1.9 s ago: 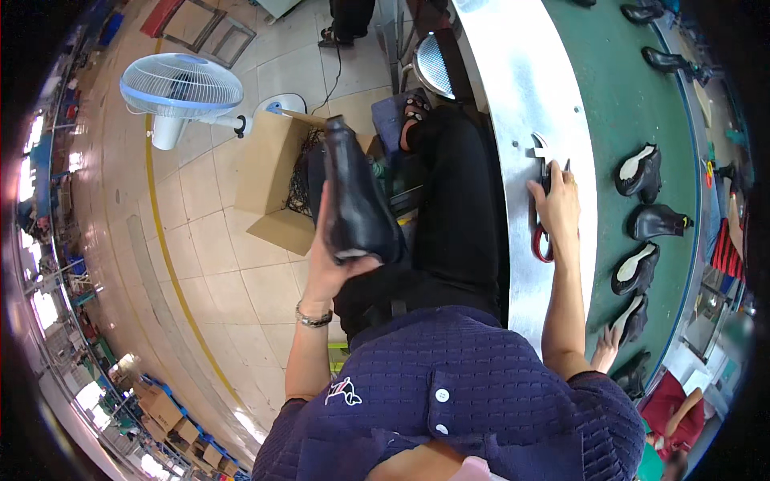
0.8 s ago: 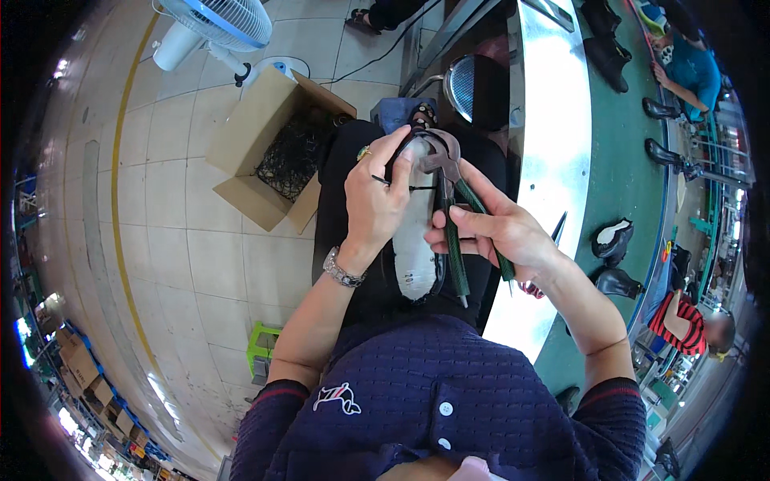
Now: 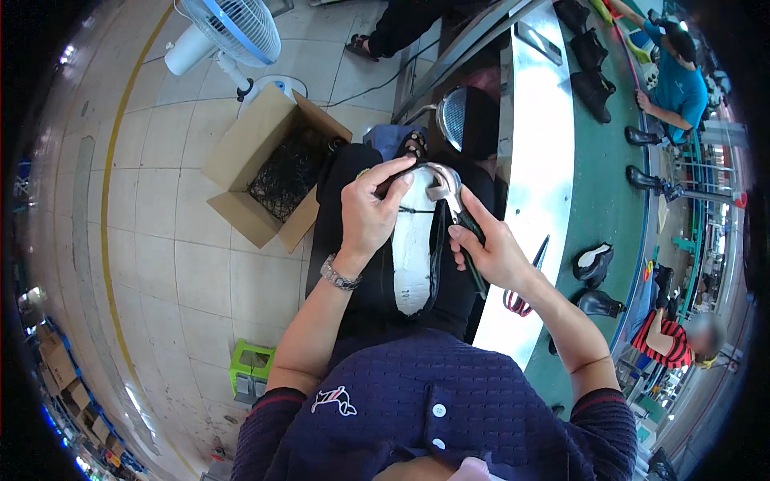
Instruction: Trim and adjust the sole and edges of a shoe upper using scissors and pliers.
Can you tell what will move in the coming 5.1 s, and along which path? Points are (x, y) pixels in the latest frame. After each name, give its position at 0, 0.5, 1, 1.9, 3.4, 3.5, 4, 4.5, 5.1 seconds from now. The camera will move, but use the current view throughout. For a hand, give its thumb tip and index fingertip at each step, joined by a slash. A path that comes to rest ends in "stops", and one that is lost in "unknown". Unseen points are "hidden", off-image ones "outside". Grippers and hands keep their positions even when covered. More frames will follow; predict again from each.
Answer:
black ankle boot with white insole: (414, 240) (413, 242) (419, 241) (413, 246) (414, 245) (412, 245) (415, 246) (451, 258) (414, 246)
green-handled lasting pliers: (457, 219) (471, 173) (449, 191) (504, 187) (523, 227) stops
red-handled scissors: (527, 281) (527, 281) (527, 281) (527, 281) (456, 272) (455, 279) (443, 297) (441, 299) (526, 289)
left hand: (407, 179)/(408, 163) (396, 186)/(408, 172) (398, 186)/(408, 175) (391, 187)/(385, 158) (397, 224)/(397, 217) (395, 224)/(394, 219) (392, 224)/(390, 220) (366, 232)/(363, 218) (425, 253)/(445, 218)
right hand: (455, 231)/(457, 186) (472, 214)/(466, 151) (458, 210)/(462, 153) (486, 210)/(505, 170) (476, 285)/(426, 307) (469, 294)/(425, 317) (443, 299)/(430, 338) (430, 306)/(419, 336) (516, 303)/(529, 296)

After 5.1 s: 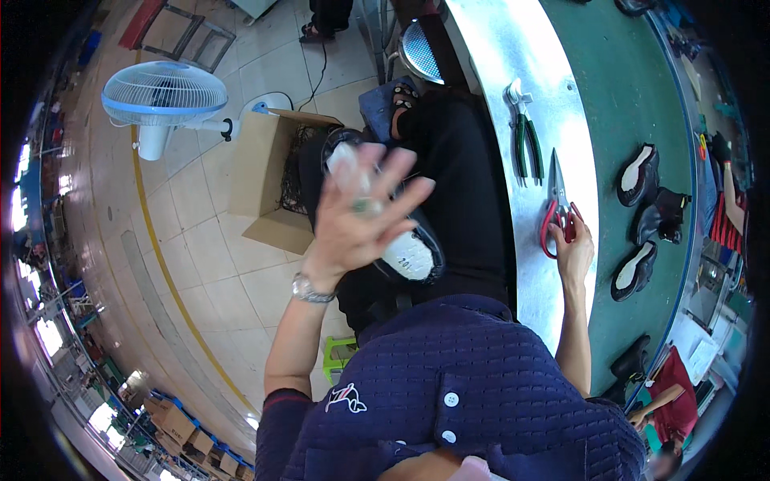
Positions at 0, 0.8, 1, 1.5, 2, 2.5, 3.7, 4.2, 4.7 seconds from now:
black ankle boot with white insole: (385, 210) (409, 111) (413, 115) (418, 133) (409, 126) (412, 126) (410, 122) (413, 116) (403, 119)
green-handled lasting pliers: (523, 130) (520, 121) (477, 113) (468, 136) (466, 110) (470, 99) (443, 106) (421, 115) (402, 112)
left hand: (396, 214)/(396, 170) (406, 66)/(386, 68) (423, 119)/(387, 68) (432, 162)/(421, 103) (436, 151)/(423, 108) (438, 148)/(422, 103) (407, 157)/(386, 108) (404, 148)/(394, 117) (380, 169)/(351, 124)
right hand: (557, 225)/(571, 212) (509, 118)/(501, 90) (473, 129)/(451, 87) (471, 164)/(464, 114) (475, 127)/(458, 80) (472, 108)/(466, 58) (458, 129)/(429, 74) (438, 135)/(410, 77) (423, 145)/(394, 86)

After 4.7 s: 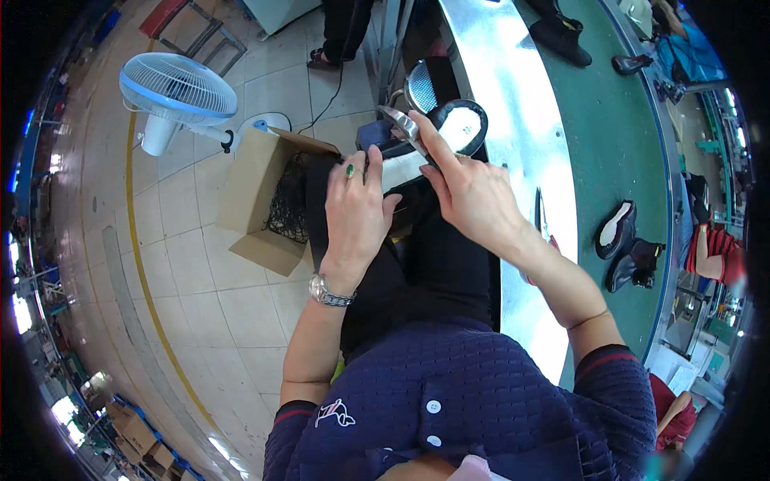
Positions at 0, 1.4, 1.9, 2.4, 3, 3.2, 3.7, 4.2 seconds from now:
black ankle boot with white insole: (416, 152) (383, 227) (384, 227) (387, 231) (380, 231) (376, 234) (380, 229) (386, 227)
green-handled lasting pliers: (421, 144) (391, 256) (409, 264) (364, 191) (372, 205) (364, 209) (382, 233) (402, 273)
left hand: (390, 194)/(372, 149) (364, 259)/(351, 240) (351, 219)/(370, 195) (376, 220)/(371, 187) (373, 229)/(365, 188) (373, 235)/(362, 188) (378, 258)/(361, 193) (350, 244)/(364, 211)
right hand: (434, 176)/(418, 121) (420, 274)/(377, 237) (432, 277)/(386, 246) (398, 202)/(345, 171) (398, 217)/(344, 182) (401, 225)/(346, 191) (403, 244)/(356, 206) (442, 267)/(375, 272)

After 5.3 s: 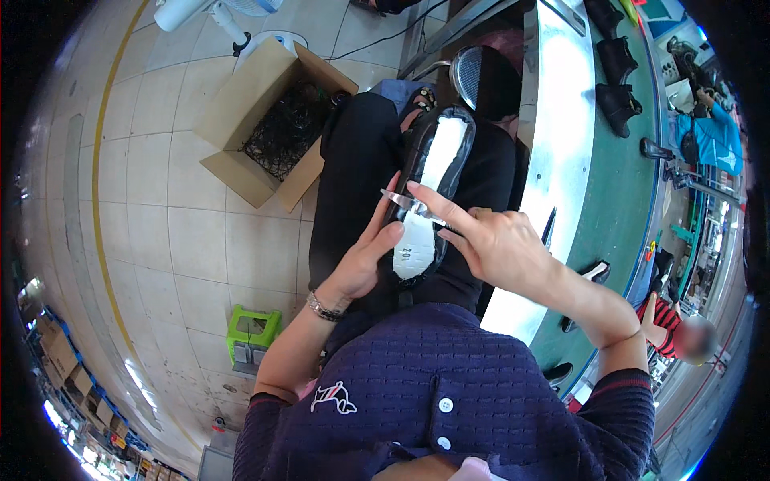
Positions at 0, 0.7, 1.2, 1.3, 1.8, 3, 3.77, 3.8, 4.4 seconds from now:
black ankle boot with white insole: (431, 196) (416, 181) (411, 202) (434, 184) (427, 236) (471, 232) (594, 240) stops
black ankle boot with white insole: (617, 108) (617, 108) (617, 108) (617, 108) (617, 108) (617, 108) (617, 108) (617, 108) (614, 129)
green-handled lasting pliers: (431, 215) (422, 255) (540, 203) (542, 226) (496, 291) (564, 213) stops
left hand: (399, 225)/(395, 182) (415, 284)/(388, 194) (448, 222)/(428, 156) (447, 255)/(433, 146) (465, 235)/(447, 188) (518, 141)/(531, 205) (689, 375)/(682, 406) (693, 368)/(687, 402) (639, 208)/(622, 202)
right hand: (448, 238)/(418, 185) (451, 256)/(392, 228) (519, 221)/(511, 184) (525, 239)/(516, 216) (480, 285)/(464, 307) (499, 239)/(530, 187) (593, 241)/(594, 248) (593, 237)/(600, 245) (608, 106)/(613, 110)

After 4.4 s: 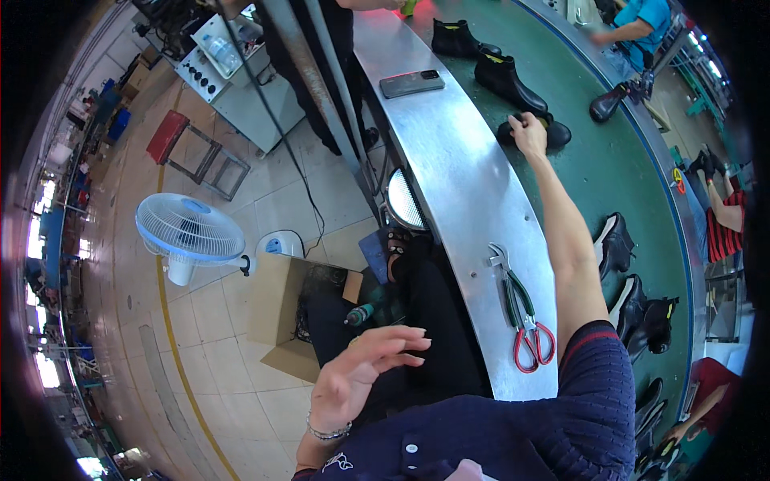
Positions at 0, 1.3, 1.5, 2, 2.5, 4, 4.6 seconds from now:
black ankle boot with white insole: (535, 133) (344, 365) (349, 372) (365, 356) (374, 352) (365, 361) (361, 363)
green-handled lasting pliers: (511, 289) (506, 278) (500, 282) (364, 352) (353, 336) (325, 332) (343, 322)
left hand: (332, 382)/(404, 341) (329, 378)/(328, 359) (335, 362)/(339, 348) (342, 321)/(321, 299) (339, 310)/(338, 293) (328, 330)/(328, 321) (322, 327)/(310, 311)
right hand: (512, 120)/(522, 117) (505, 285)/(520, 263) (502, 284)/(507, 266) (386, 353)/(378, 321) (362, 337)/(363, 312) (362, 340)/(321, 307) (372, 328)/(341, 293)

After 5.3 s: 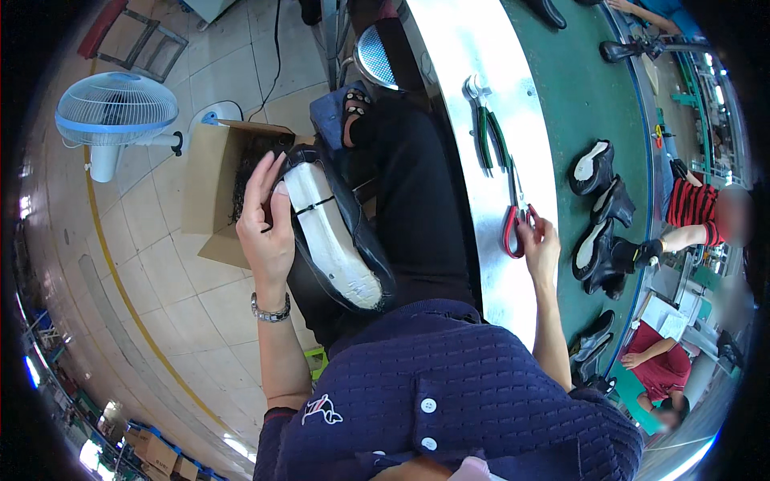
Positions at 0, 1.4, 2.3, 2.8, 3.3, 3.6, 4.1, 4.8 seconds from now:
black ankle boot with white insole: (336, 231) (335, 238) (376, 202) (390, 122) (376, 142) (380, 146) (367, 145) (377, 141)
green-handled lasting pliers: (485, 124) (485, 124) (485, 124) (495, 122) (442, 144) (435, 151) (436, 101) (430, 106)
red-handled scissors: (519, 210) (386, 271) (527, 188) stops
left hand: (279, 189)/(265, 152) (282, 245)/(284, 245) (405, 204)/(405, 160) (384, 86)/(366, 89) (392, 174)/(378, 112) (393, 174)/(382, 119) (392, 163)/(384, 122) (398, 161)/(387, 120)
right hand: (526, 226)/(537, 215) (398, 272)/(411, 304) (500, 144)/(516, 132) (482, 121)/(482, 102) (441, 165)/(423, 118) (447, 178)/(438, 127) (443, 128)/(430, 79) (436, 134)/(428, 86)

